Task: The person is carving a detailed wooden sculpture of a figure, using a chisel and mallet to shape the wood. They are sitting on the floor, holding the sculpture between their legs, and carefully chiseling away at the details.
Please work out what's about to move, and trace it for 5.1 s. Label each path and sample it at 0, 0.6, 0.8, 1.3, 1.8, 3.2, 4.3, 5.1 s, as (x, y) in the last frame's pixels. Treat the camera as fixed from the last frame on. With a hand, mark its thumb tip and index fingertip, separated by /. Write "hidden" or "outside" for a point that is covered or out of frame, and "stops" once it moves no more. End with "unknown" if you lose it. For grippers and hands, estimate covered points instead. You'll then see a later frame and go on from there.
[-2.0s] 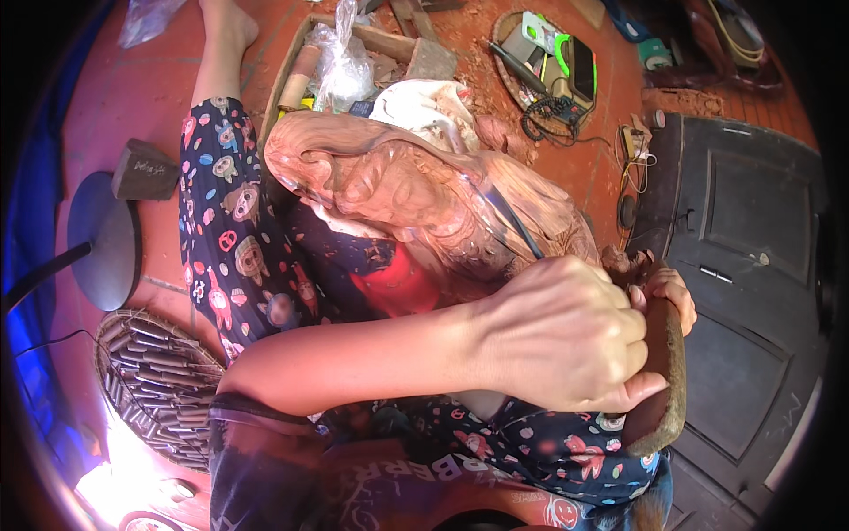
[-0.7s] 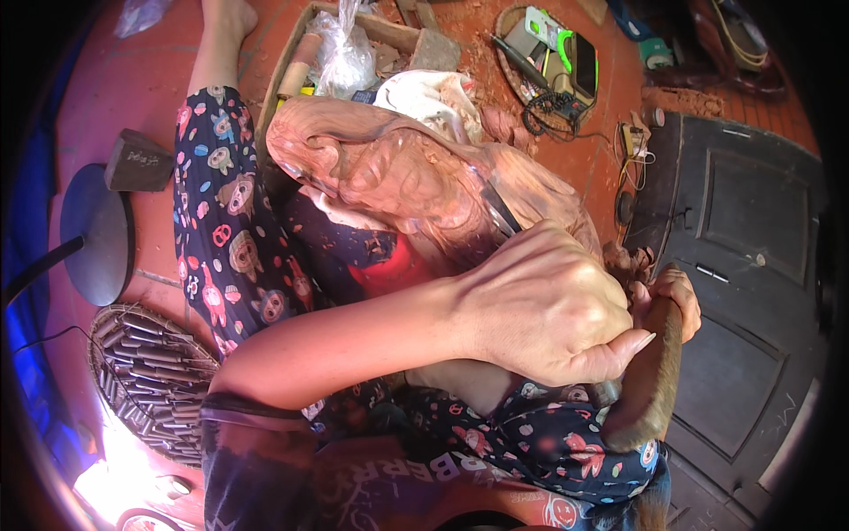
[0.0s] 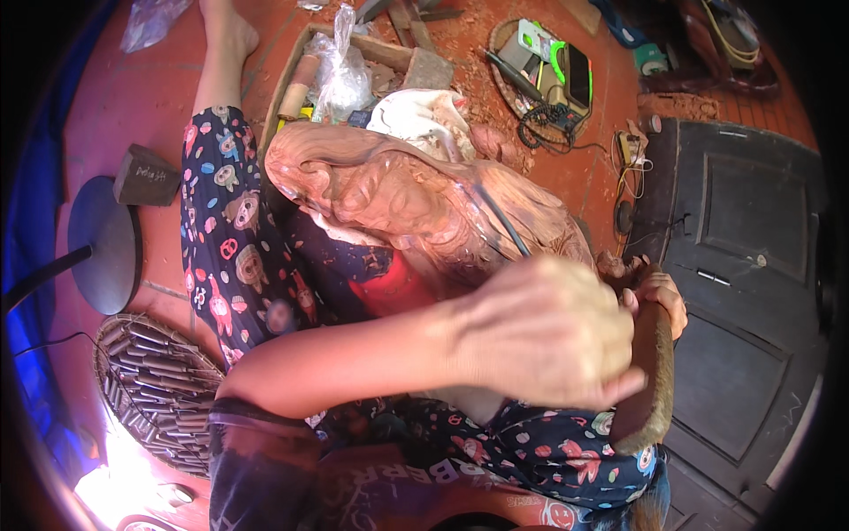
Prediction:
long flat wooden mallet: (649, 358) (641, 373) (641, 375) (643, 380) (643, 376) (547, 387) (541, 386) (667, 363)
narrow-bladed chisel: (520, 246) (493, 243) (491, 244) (494, 251) (496, 239) hidden hidden hidden
left hand: (628, 372)/(580, 358) (598, 363)/(545, 356) (597, 354)/(541, 349) (589, 373)/(544, 363) (603, 351)/(554, 347) (184, 438)/(178, 435) (181, 406)/(173, 407) (571, 436)/(578, 398)
right hand: (625, 286)/(648, 292) (622, 298)/(649, 305) (623, 304)/(649, 310) (624, 311)/(652, 315) (628, 295)/(652, 301) (567, 347)/(572, 352) (557, 351)/(560, 356) (640, 304)/(672, 309)

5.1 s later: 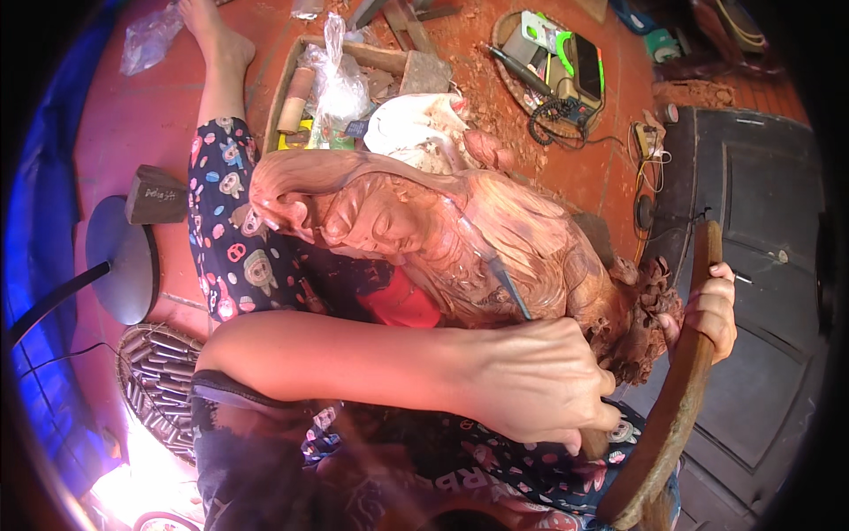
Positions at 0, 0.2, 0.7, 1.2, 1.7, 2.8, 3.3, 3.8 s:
long flat wooden mallet: (683, 378) (668, 372) (659, 371) (664, 376) (676, 382) (686, 380) stops
wide flat-bladed chisel: (520, 308) (517, 297) (524, 287) (522, 282) (515, 274) (507, 258) (514, 272) (511, 261)
left hand: (573, 454)/(585, 414) (584, 448)/(548, 401) (588, 442)/(566, 386) (606, 430)/(554, 385) (608, 430)/(549, 383) (605, 405)/(558, 365) (603, 431)/(553, 381) (611, 426)/(555, 372)
right hand: (657, 314)/(691, 320) (641, 308)/(676, 313) (633, 309)/(666, 313) (640, 314)/(676, 320) (663, 310)/(688, 331) (689, 293)/(700, 309) (682, 296)/(700, 310) (700, 296)/(714, 316)

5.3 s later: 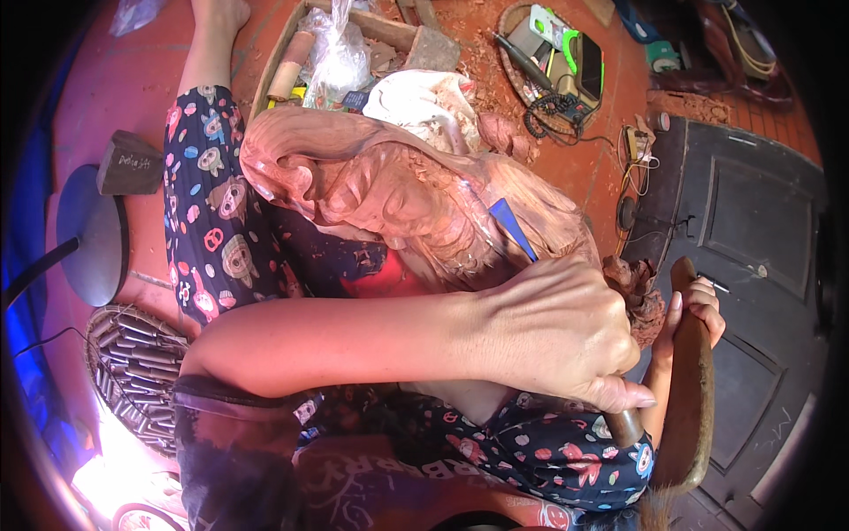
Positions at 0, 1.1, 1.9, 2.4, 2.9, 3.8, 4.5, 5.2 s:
long flat wooden mallet: (690, 378) (688, 369) (709, 351) (689, 360) (685, 372) (682, 360) (702, 359) (694, 361)
wide flat-bladed chisel: (529, 252) (516, 230) (512, 218) (534, 246) (520, 228) (510, 221) (545, 266) (520, 246)
left hand: (625, 404)/(574, 360) (653, 382)/(589, 340) (665, 346)/(593, 318) (642, 412)/(590, 356) (642, 378)/(585, 336) (645, 370)/(580, 335) (619, 439)/(589, 382) (620, 394)/(584, 347)
right hand: (677, 290)/(696, 309) (682, 283)/(697, 298) (675, 278)/(694, 290) (663, 281)/(682, 287) (666, 286)/(684, 297) (678, 283)/(693, 299) (670, 279)/(690, 287) (664, 279)/(684, 285)

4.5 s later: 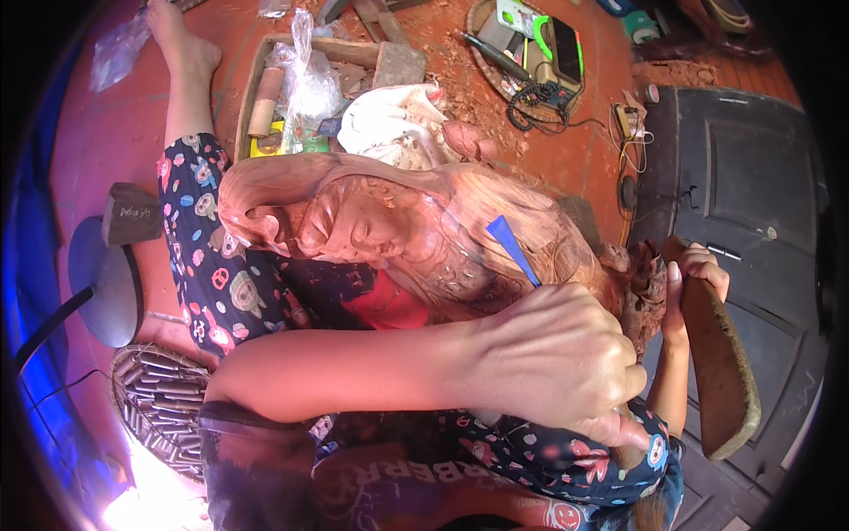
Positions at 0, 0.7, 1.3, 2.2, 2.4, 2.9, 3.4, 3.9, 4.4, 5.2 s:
long flat wooden mallet: (714, 345) (705, 349) (683, 342) (737, 335) (735, 332) (744, 312) (758, 306) (763, 307) (763, 310) (765, 285)
wide flat-bladed chisel: (531, 275) (504, 258) (494, 241) (516, 225) (513, 224) (509, 220) (500, 213) (497, 212) (487, 210) (517, 207)
left hand: (621, 442)/(585, 388) (621, 397)/(580, 352) (635, 367)/(575, 333) (670, 329)/(671, 279) (671, 332)/(669, 280) (670, 320)/(669, 271) (677, 318)/(672, 267) (678, 311)/(664, 266) (673, 317)/(667, 269) (689, 274)/(673, 235)
right hand: (672, 265)/(693, 272) (666, 266)/(687, 271) (674, 259)/(688, 277) (678, 255)/(703, 258) (678, 239)/(697, 252) (679, 234)/(700, 242) (687, 228)/(707, 238) (691, 238)/(705, 239) (677, 228)/(697, 232) (676, 238)/(693, 230)

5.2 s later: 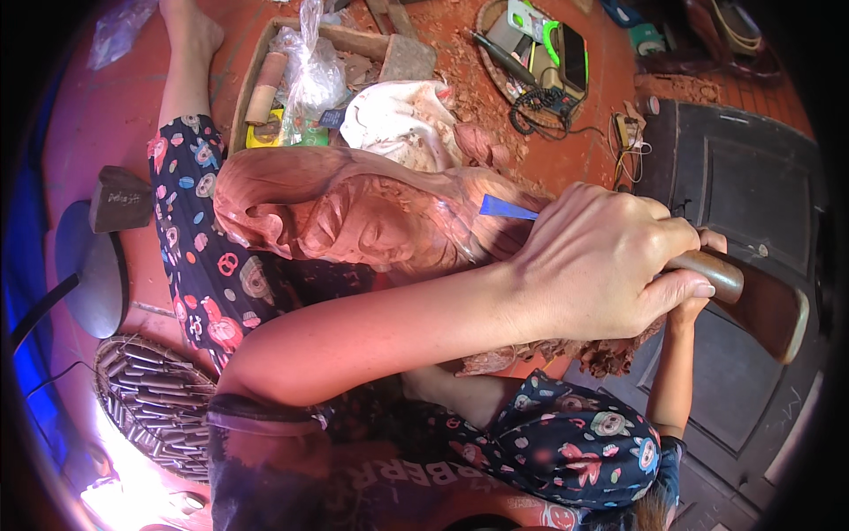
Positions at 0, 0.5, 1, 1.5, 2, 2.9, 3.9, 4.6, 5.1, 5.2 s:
long flat wooden mallet: (759, 305) (765, 296) (777, 258) (776, 249) (771, 213) (750, 223) (753, 264) (536, 410) stops
wide flat-bladed chisel: (528, 215) (525, 208) (519, 204) (512, 200) (504, 195) (512, 188) (531, 229) (302, 403) (480, 231) (472, 228)
left hand: (692, 292)/(679, 253) (707, 276)/(684, 241) (705, 253)/(678, 225) (709, 232)/(681, 205) (709, 214)/(676, 193) (713, 176)/(683, 163) (674, 358)/(659, 312) unknown
right hand: (676, 255)/(692, 248) (689, 257)/(705, 236) (698, 242)/(712, 225) (697, 222)/(713, 204) (690, 209)/(700, 190) (701, 210)/(716, 198) (693, 242)/(714, 229) (557, 380)/(572, 381) (549, 374)/(569, 376) (549, 372)/(571, 374)

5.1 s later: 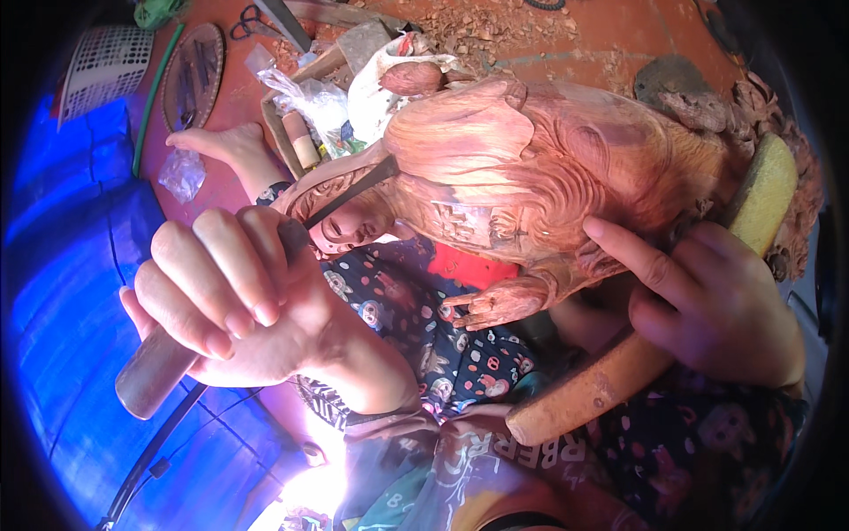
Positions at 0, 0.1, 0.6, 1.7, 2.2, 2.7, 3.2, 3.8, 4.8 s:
long flat wooden mallet: (637, 358) (636, 357) (637, 357) (631, 349) (630, 339) (638, 334) (697, 336) (806, 288) hidden
wide flat-bladed chisel: (299, 231) (294, 233) (307, 236) (306, 252) (260, 335) (268, 346) hidden hidden hidden
left hand: (134, 311)/(212, 366) (124, 303)/(212, 360) (138, 331)/(228, 376) (150, 329)/(246, 370) (126, 378)/(187, 399) (276, 360)/(283, 349) (365, 411)/(372, 422) (344, 388)/(342, 396) (469, 320)/(430, 293)
right hand: (658, 305)/(682, 306) (658, 302)/(685, 304) (659, 303)/(680, 304) (664, 302)/(679, 298) (665, 317)/(673, 309) (667, 308)/(671, 305) (756, 298)/(765, 281) (759, 322)/(770, 308) unknown

